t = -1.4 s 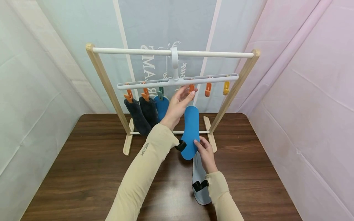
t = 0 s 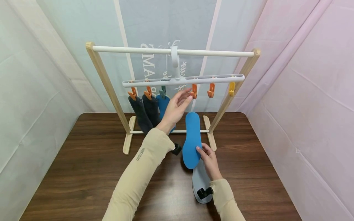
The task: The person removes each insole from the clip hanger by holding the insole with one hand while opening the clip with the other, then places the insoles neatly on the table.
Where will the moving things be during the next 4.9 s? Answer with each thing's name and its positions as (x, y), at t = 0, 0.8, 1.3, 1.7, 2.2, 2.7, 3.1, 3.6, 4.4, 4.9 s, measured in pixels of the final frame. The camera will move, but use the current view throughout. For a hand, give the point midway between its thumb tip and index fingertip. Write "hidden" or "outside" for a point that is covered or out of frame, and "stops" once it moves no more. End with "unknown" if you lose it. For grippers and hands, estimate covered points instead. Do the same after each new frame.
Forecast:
blue insole: (192, 141) (189, 151) (186, 159) (181, 164) (177, 167) (175, 171) stops
left hand: (194, 93) (182, 108) (174, 114) (169, 115) (167, 115) (164, 116) (164, 118) stops
right hand: (200, 146) (196, 156) (193, 162) (189, 165) (184, 168) (182, 171) (182, 172) (184, 174) (184, 173) (184, 154)

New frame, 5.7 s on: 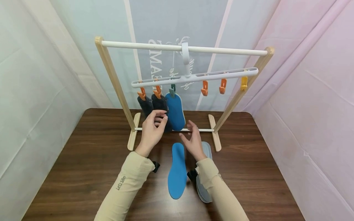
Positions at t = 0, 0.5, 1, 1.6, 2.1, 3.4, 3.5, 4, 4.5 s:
blue insole: (175, 112) (175, 112) (175, 112) (175, 114) (177, 115) (180, 117) stops
left hand: (168, 114) (169, 115) (167, 114) (168, 96) (173, 91) (174, 87) stops
right hand: (187, 127) (183, 119) (180, 118) (180, 119) (179, 121) (177, 124) (177, 125) (178, 126) (179, 128)

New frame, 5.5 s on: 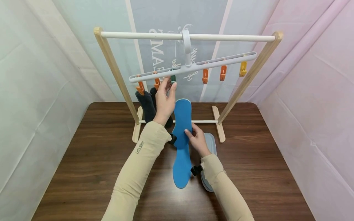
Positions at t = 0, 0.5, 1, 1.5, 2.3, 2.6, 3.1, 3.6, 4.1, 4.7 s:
blue insole: (182, 123) (185, 129) (186, 138) (186, 145) (184, 153) (184, 157) (182, 159) stops
left hand: (175, 79) (175, 79) (176, 80) (176, 81) (173, 91) (172, 95) (168, 103) (165, 110) (163, 115) (160, 119)
right hand: (188, 128) (191, 136) (192, 142) (191, 148) (190, 154) (189, 157) (187, 159) (188, 160) stops

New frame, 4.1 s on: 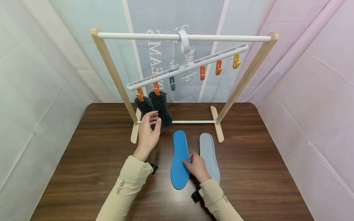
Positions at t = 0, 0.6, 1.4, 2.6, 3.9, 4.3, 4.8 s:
left hand: (161, 116) (158, 120) (154, 119) (151, 124) (154, 114) (157, 103) (157, 93)
right hand: (188, 162) (188, 160) (183, 144) (169, 115) (165, 114) (165, 115) (164, 117)

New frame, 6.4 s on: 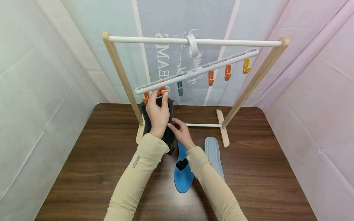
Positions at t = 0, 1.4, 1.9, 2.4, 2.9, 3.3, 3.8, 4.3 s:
black fleece insole: (169, 122) (174, 132) (172, 141) (167, 150) (165, 157) (163, 162) stops
left hand: (166, 89) (165, 89) (164, 88) (167, 90) (165, 90) (166, 90) (164, 94) (160, 103)
right hand: (170, 123) (178, 134) (176, 141) (171, 148) (169, 152) (170, 154) (168, 156) (166, 157)

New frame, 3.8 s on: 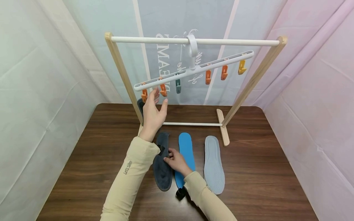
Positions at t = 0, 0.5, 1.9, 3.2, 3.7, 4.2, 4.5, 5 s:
black fleece insole: (141, 109) (141, 109) (145, 117) (141, 119) (143, 120) (143, 121) (144, 127) (149, 132)
white clip hanger with colored clips: (194, 70) (194, 70) (194, 70) (191, 71) (191, 71) (190, 71) (188, 71) (186, 71)
left hand: (164, 93) (161, 101) (141, 113) (143, 95) (146, 93) (144, 89) (142, 86) (140, 85)
right hand: (168, 155) (166, 155) (157, 121) (152, 122) (152, 123) (151, 125) (152, 127) (156, 132)

